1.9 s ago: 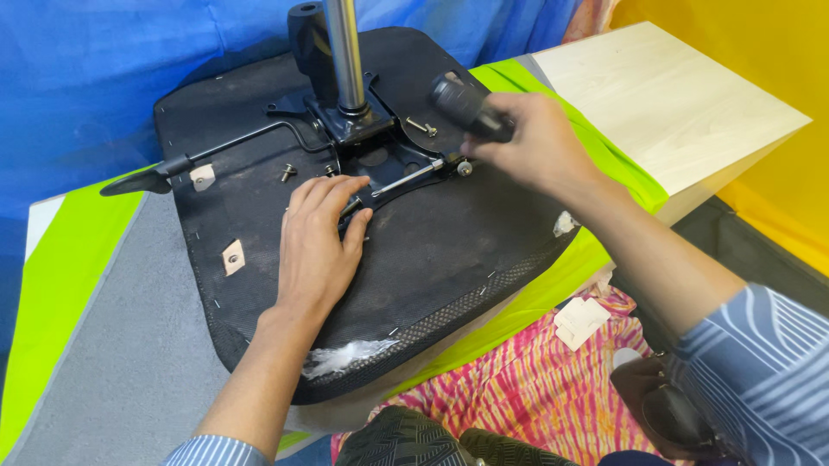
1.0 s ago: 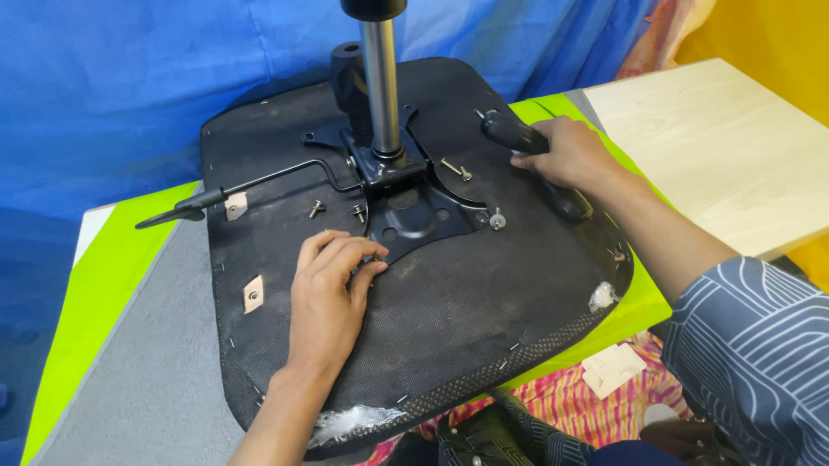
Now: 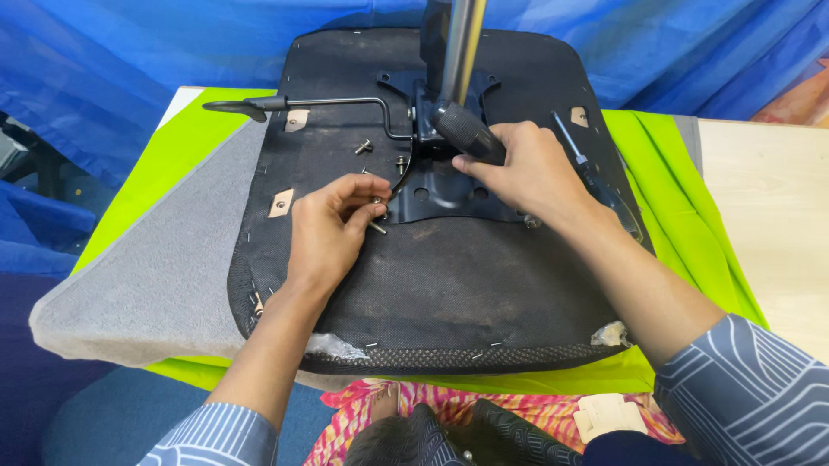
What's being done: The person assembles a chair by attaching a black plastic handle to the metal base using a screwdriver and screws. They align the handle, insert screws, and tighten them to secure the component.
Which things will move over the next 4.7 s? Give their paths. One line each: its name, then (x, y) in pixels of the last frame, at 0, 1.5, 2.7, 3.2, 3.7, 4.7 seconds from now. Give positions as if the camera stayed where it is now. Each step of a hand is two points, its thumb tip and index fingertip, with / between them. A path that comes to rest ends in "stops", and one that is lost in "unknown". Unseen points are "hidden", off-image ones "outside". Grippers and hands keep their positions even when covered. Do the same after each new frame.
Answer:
large black ribbed-handle screwdriver: (484, 146) (406, 64) (405, 60) (396, 60) (403, 75) (363, 62)
left hand: (375, 208)/(385, 185) (392, 213)/(389, 189) (397, 207)/(382, 170) (389, 206)/(379, 170) (386, 199)/(378, 184) (386, 198)/(384, 180)
right hand: (462, 166)/(482, 161) (364, 93)/(404, 43) (385, 119)/(398, 56) (366, 126)/(393, 87) (375, 139)/(373, 69) (348, 126)/(368, 89)

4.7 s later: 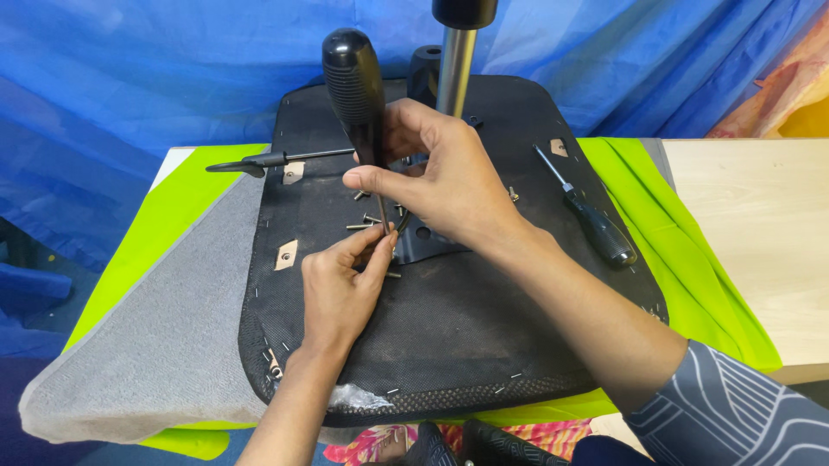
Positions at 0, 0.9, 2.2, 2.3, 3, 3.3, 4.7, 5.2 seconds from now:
large black ribbed-handle screwdriver: (364, 123) (389, 118) (395, 135) (390, 135) (369, 125) (371, 145) (364, 136) (372, 138)
right hand: (354, 182)/(370, 146) (358, 179)/(365, 146) (352, 187)/(349, 136) (362, 192)/(350, 130) (357, 193)/(360, 138) (363, 202)/(340, 141) (354, 198)/(369, 162) (359, 194)/(346, 142)

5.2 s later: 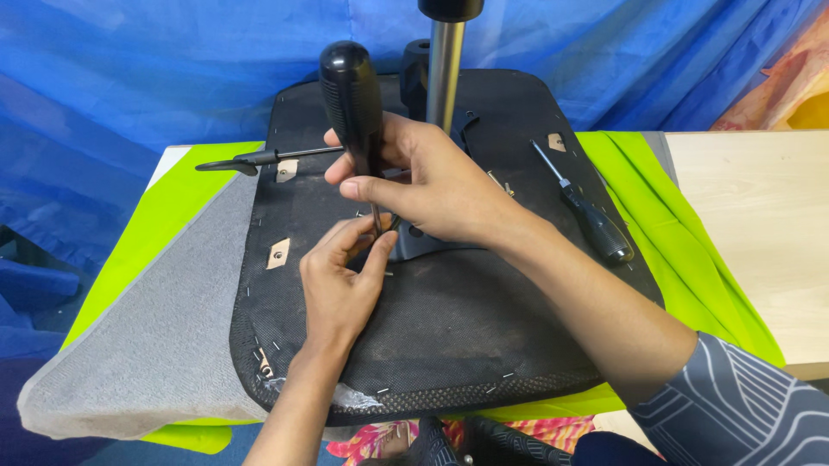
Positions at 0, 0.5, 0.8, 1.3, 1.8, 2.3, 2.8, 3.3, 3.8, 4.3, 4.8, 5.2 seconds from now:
large black ribbed-handle screwdriver: (361, 133) (359, 136) (355, 132) (370, 140) (362, 134) (354, 144) (341, 130) (337, 133) (371, 121) (356, 126) (363, 120) (369, 118)
right hand: (348, 190)/(336, 138) (351, 187)/(342, 136) (348, 192)/(350, 163) (362, 188)/(358, 149) (335, 192)/(349, 163) (357, 191)/(338, 139) (342, 175)/(334, 132) (348, 186)/(342, 153) (371, 176)/(358, 131) (361, 188)/(344, 116) (353, 197)/(363, 145) (368, 186)/(363, 137)

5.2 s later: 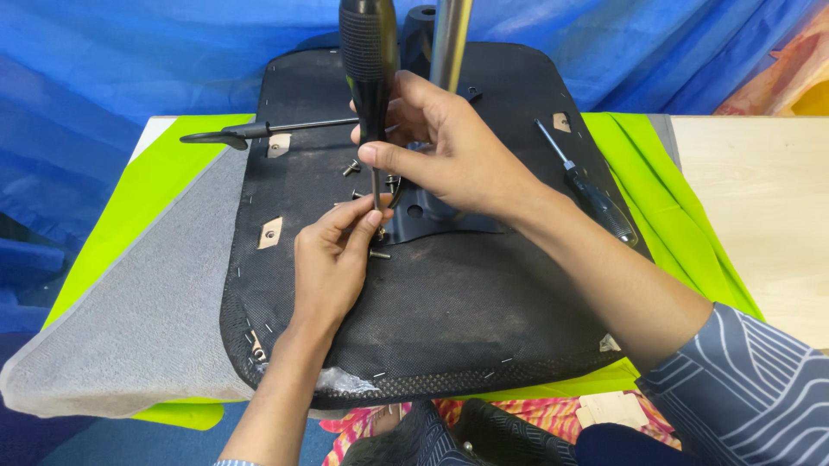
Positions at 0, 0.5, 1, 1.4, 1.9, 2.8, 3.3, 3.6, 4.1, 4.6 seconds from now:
large black ribbed-handle screwdriver: (370, 85) (345, 102) (335, 102) (335, 101) (326, 102) (343, 107) (350, 102) (381, 88) (339, 110) (327, 112)
left hand: (379, 215)/(385, 196) (379, 216)/(377, 198) (379, 213)/(378, 196) (379, 215)/(383, 196) (381, 210)/(383, 193) (381, 214)/(379, 195) (391, 210)/(371, 188) (384, 196)/(381, 184) (373, 204)/(379, 196) (376, 226)/(382, 202)
right hand: (368, 161)/(364, 107) (343, 168)/(319, 91) (341, 169)/(321, 108) (330, 181)/(343, 125) (334, 167)/(322, 116) (336, 165)/(326, 123) (346, 166)/(351, 120) (350, 154)/(362, 120) (346, 175)/(344, 122) (333, 176)/(330, 118)

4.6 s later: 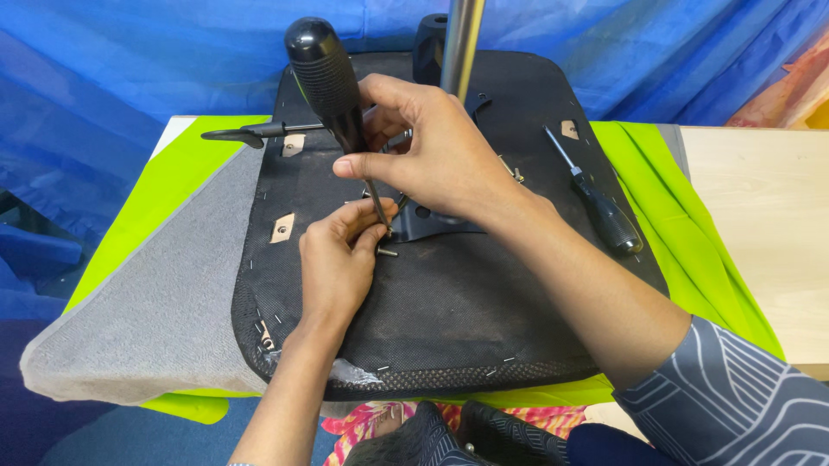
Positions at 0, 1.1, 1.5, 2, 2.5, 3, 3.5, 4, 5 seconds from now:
large black ribbed-handle screwdriver: (339, 111) (380, 112) (387, 135) (342, 119) (389, 112) (364, 131) (379, 111) (362, 126) (369, 121)
left hand: (382, 224)/(388, 202) (394, 217)/(378, 193) (384, 221)/(381, 208) (383, 220)/(381, 202) (384, 217)/(389, 200) (393, 218)/(382, 210) (385, 217)/(395, 196) (382, 211)/(383, 202) (369, 197)/(393, 205)
right hand: (343, 173)/(342, 117) (360, 172)/(369, 136) (343, 199)/(358, 182) (343, 178)/(347, 154) (369, 160)/(360, 100) (368, 188)/(373, 161) (371, 169)/(366, 124) (350, 184)/(370, 138) (359, 185)/(375, 149)

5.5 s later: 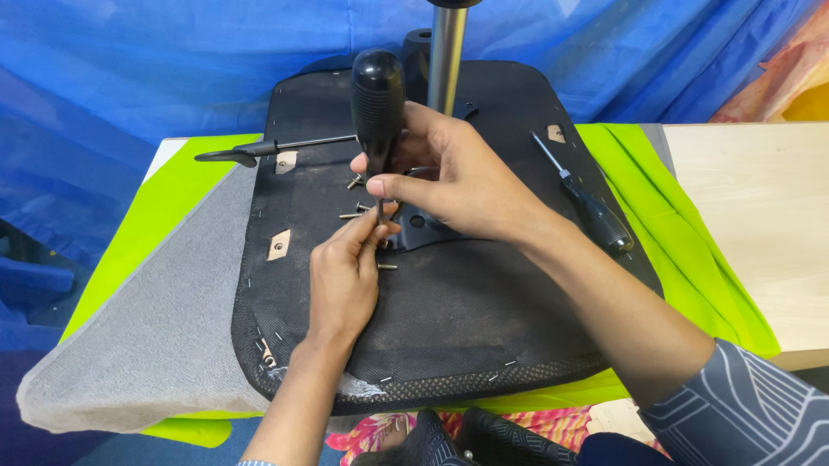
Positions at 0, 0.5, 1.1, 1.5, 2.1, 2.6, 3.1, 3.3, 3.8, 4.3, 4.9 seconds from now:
large black ribbed-handle screwdriver: (378, 138) (374, 139) (380, 138) (364, 133) (399, 150) (380, 155) (403, 149) (399, 147) (368, 149) (387, 134) (375, 132)
left hand: (379, 227)/(391, 200) (386, 227)/(386, 213) (389, 227)/(377, 216) (382, 228)/(386, 212) (386, 230)/(388, 212) (395, 226)/(383, 218) (380, 233)/(390, 217) (381, 230)/(389, 217) (389, 239)/(385, 225) (393, 233)/(393, 219) (389, 230)/(391, 215)
right hand: (375, 188)/(368, 137) (358, 196)/(368, 161) (363, 191)/(369, 147) (365, 189)/(357, 132) (355, 196)/(356, 139) (369, 208)/(358, 185) (375, 207)/(356, 153) (384, 204)/(355, 148) (355, 219)/(367, 179) (352, 192)/(368, 172) (377, 188)/(368, 157)

